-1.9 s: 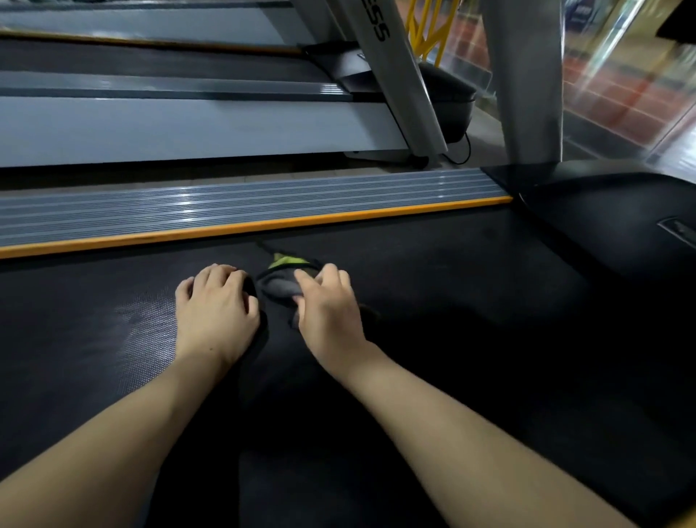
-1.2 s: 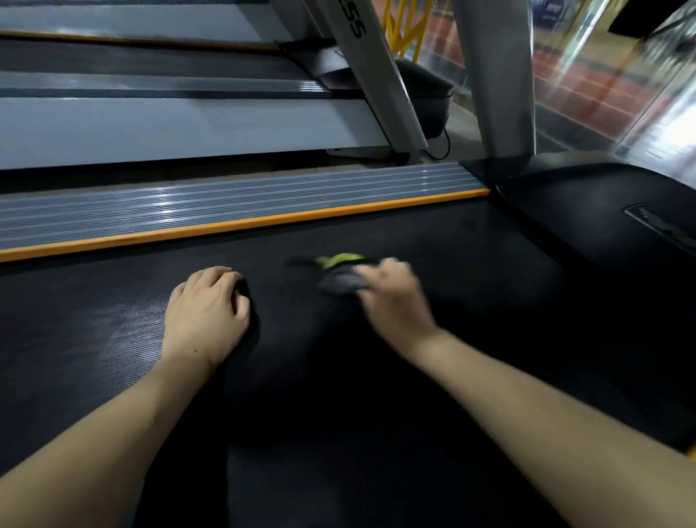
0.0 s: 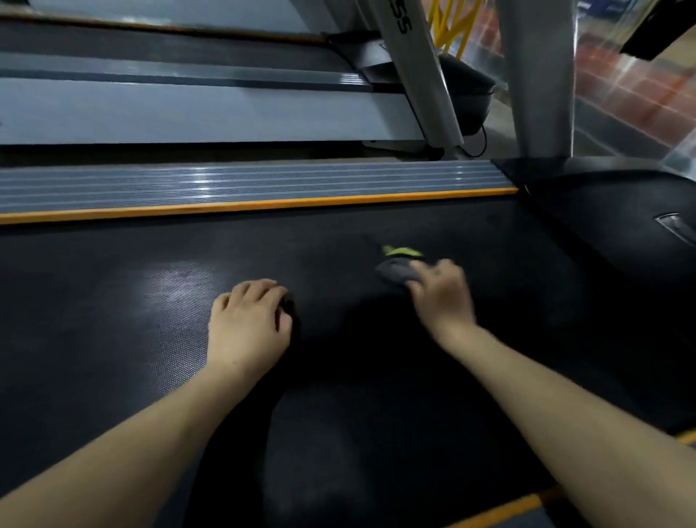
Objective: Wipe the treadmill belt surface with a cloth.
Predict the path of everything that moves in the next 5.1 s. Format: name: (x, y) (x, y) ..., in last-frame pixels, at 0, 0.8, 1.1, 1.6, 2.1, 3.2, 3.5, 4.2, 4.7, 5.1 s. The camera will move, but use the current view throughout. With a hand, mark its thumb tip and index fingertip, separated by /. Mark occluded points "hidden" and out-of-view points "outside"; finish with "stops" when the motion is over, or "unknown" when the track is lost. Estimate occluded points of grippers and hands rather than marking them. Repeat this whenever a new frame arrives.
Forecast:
gray and green cloth: (400, 267) (429, 272) (362, 289) (333, 296) (417, 279) (472, 284) (346, 319) (416, 309) (374, 331) (340, 344)
left hand: (279, 314)/(281, 300) (289, 327)/(287, 313) (288, 331)/(284, 313) (289, 332)/(284, 312) (290, 330)/(288, 309) (289, 329)/(286, 303) (287, 328)/(283, 303) (289, 325)/(284, 306) (286, 333)/(289, 313) (289, 401)/(287, 372)
right hand: (413, 284)/(419, 269) (428, 289)/(438, 282) (380, 307)/(381, 286) (353, 319)/(354, 292) (427, 295)/(424, 272) (474, 300)/(471, 284) (348, 347)/(344, 326) (430, 333)/(421, 312) (389, 360)/(379, 339) (345, 384)/(341, 359)

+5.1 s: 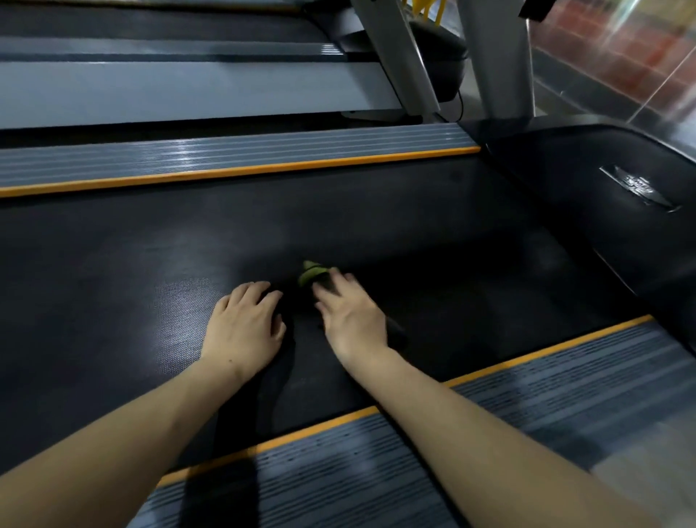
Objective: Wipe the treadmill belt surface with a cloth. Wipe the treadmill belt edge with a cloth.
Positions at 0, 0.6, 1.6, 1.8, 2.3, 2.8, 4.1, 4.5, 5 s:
gray and green cloth: (316, 279) (307, 309) (432, 297) (300, 351) (380, 322) (447, 304) (334, 339) (278, 344) (211, 355)
left hand: (276, 321)/(274, 303) (275, 361)/(271, 332) (278, 366)/(271, 356) (272, 370)/(267, 357) (264, 383)/(262, 364) (263, 383)/(261, 368) (257, 383)/(254, 363) (234, 383)/(233, 355) (139, 409)/(145, 376)
right hand: (322, 309)/(318, 291) (318, 330)/(309, 314) (431, 314)/(424, 305) (316, 363)/(304, 355) (382, 341)/(375, 330) (458, 309)/(451, 305) (350, 344)/(338, 334) (294, 353)/(282, 343) (225, 360)/(217, 345)

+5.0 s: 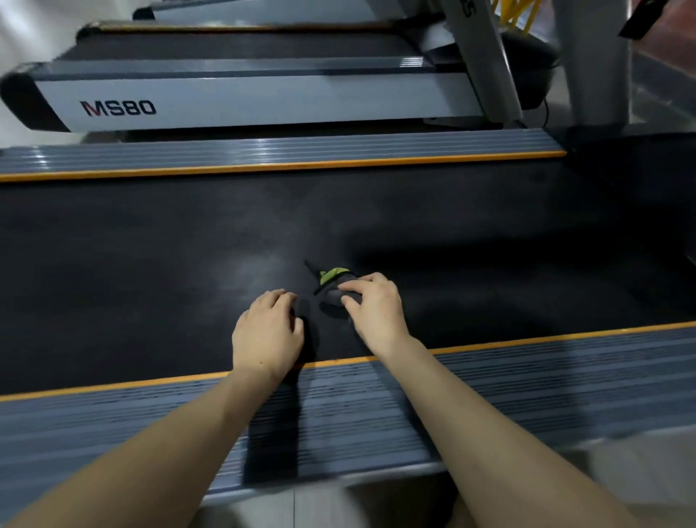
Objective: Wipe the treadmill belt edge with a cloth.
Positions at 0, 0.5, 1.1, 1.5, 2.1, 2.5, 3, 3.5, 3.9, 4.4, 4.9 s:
gray and green cloth: (336, 290) (333, 298) (335, 200) (343, 176) (252, 187) (274, 178) (346, 175) (349, 175) (231, 183) (272, 181) (339, 178)
left hand: (292, 316)/(292, 297) (279, 307)/(284, 290) (278, 221)/(283, 211) (259, 210)/(265, 203) (214, 218)/(221, 215) stops
right hand: (346, 295)/(341, 283) (338, 304)/(338, 302) (339, 197)/(340, 201) (347, 173)/(354, 168) (262, 197)/(258, 195) (277, 187)/(283, 173) (354, 180)/(358, 173) (355, 179)/(356, 172) (239, 191)/(236, 185) (277, 192)/(278, 185) (339, 188)/(344, 182)

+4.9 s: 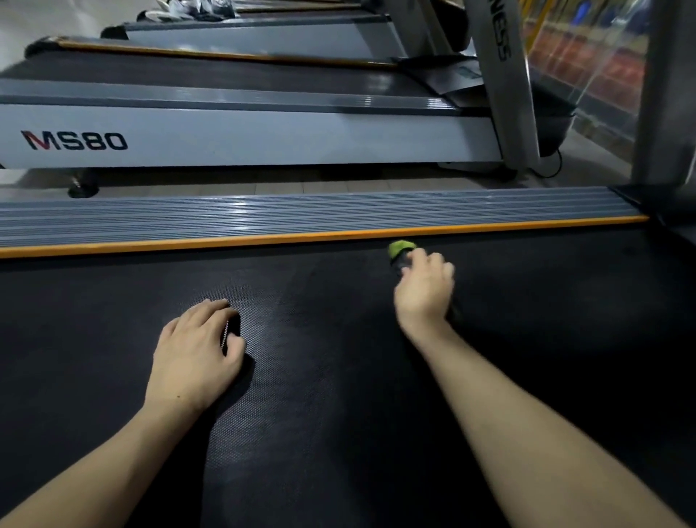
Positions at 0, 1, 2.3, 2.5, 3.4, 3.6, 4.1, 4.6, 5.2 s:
gray and green cloth: (403, 257) (345, 276) (397, 290) (349, 292) (370, 314) (435, 305) (297, 336) (353, 330) (339, 345)
left hand: (231, 336)/(233, 323) (222, 336)/(225, 323) (223, 367)/(227, 337) (231, 376)/(233, 349) (256, 380)/(253, 347) (257, 382)/(253, 344) (256, 387)/(251, 347) (242, 413)/(241, 366) (198, 435)/(197, 386)
right hand: (404, 271)/(409, 262) (361, 287)/(359, 277) (410, 303)/(411, 292) (354, 314)/(358, 304) (389, 328)/(388, 313) (438, 322)/(454, 308) (304, 361)/(303, 333) (362, 354)/(364, 339) (348, 375)/(349, 355)

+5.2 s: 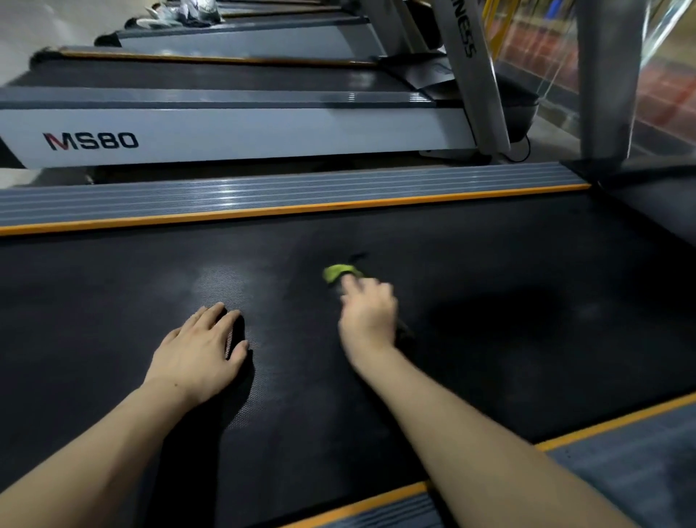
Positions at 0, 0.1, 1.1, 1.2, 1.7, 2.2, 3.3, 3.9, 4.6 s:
gray and green cloth: (343, 279) (288, 295) (359, 291) (325, 313) (269, 311) (272, 296) (347, 285) (387, 323) (432, 351)
left hand: (245, 338)/(238, 309) (244, 342)/(235, 313) (237, 348)/(230, 320) (239, 344)/(232, 322) (236, 350)/(232, 325) (222, 374)/(218, 345) (302, 350)/(295, 323) (339, 330)/(337, 310) (349, 325)/(344, 305)
right hand: (351, 300)/(350, 286) (302, 314)/(296, 294) (372, 308)/(369, 287) (340, 331)/(334, 309) (290, 317)/(280, 300) (288, 303)/(280, 289) (363, 294)/(355, 279) (406, 326)/(394, 309) (457, 356)/(442, 338)

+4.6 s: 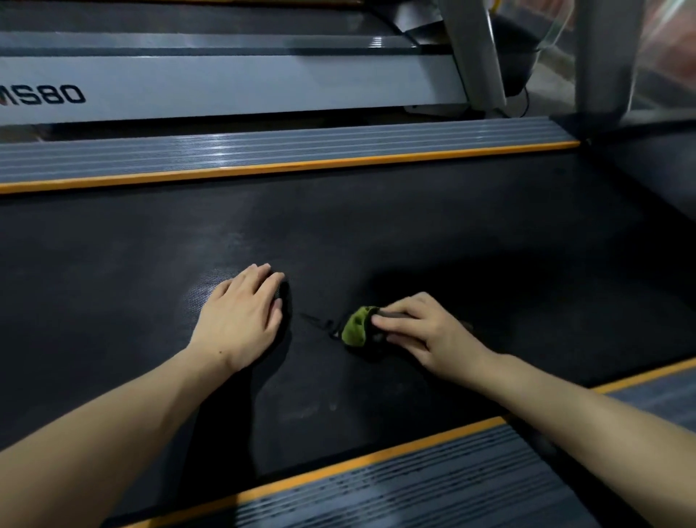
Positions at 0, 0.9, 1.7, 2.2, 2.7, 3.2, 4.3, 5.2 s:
gray and green cloth: (364, 329) (379, 245) (253, 387) (150, 410) (180, 401) (150, 434) (249, 426) (327, 376)
left hand: (276, 301)/(277, 279) (278, 329)/(282, 308) (154, 451)/(166, 406) (99, 465)/(113, 421) (93, 466)/(111, 419) (91, 466)/(106, 416) (105, 465)/(119, 423) (178, 456)/(188, 423)
right hand: (392, 334)/(376, 315) (391, 254)/(388, 240) (279, 396)/(271, 376) (176, 426)/(166, 401) (201, 406)/(193, 388) (181, 444)/(167, 426) (277, 428)/(258, 414) (338, 398)/(329, 380)

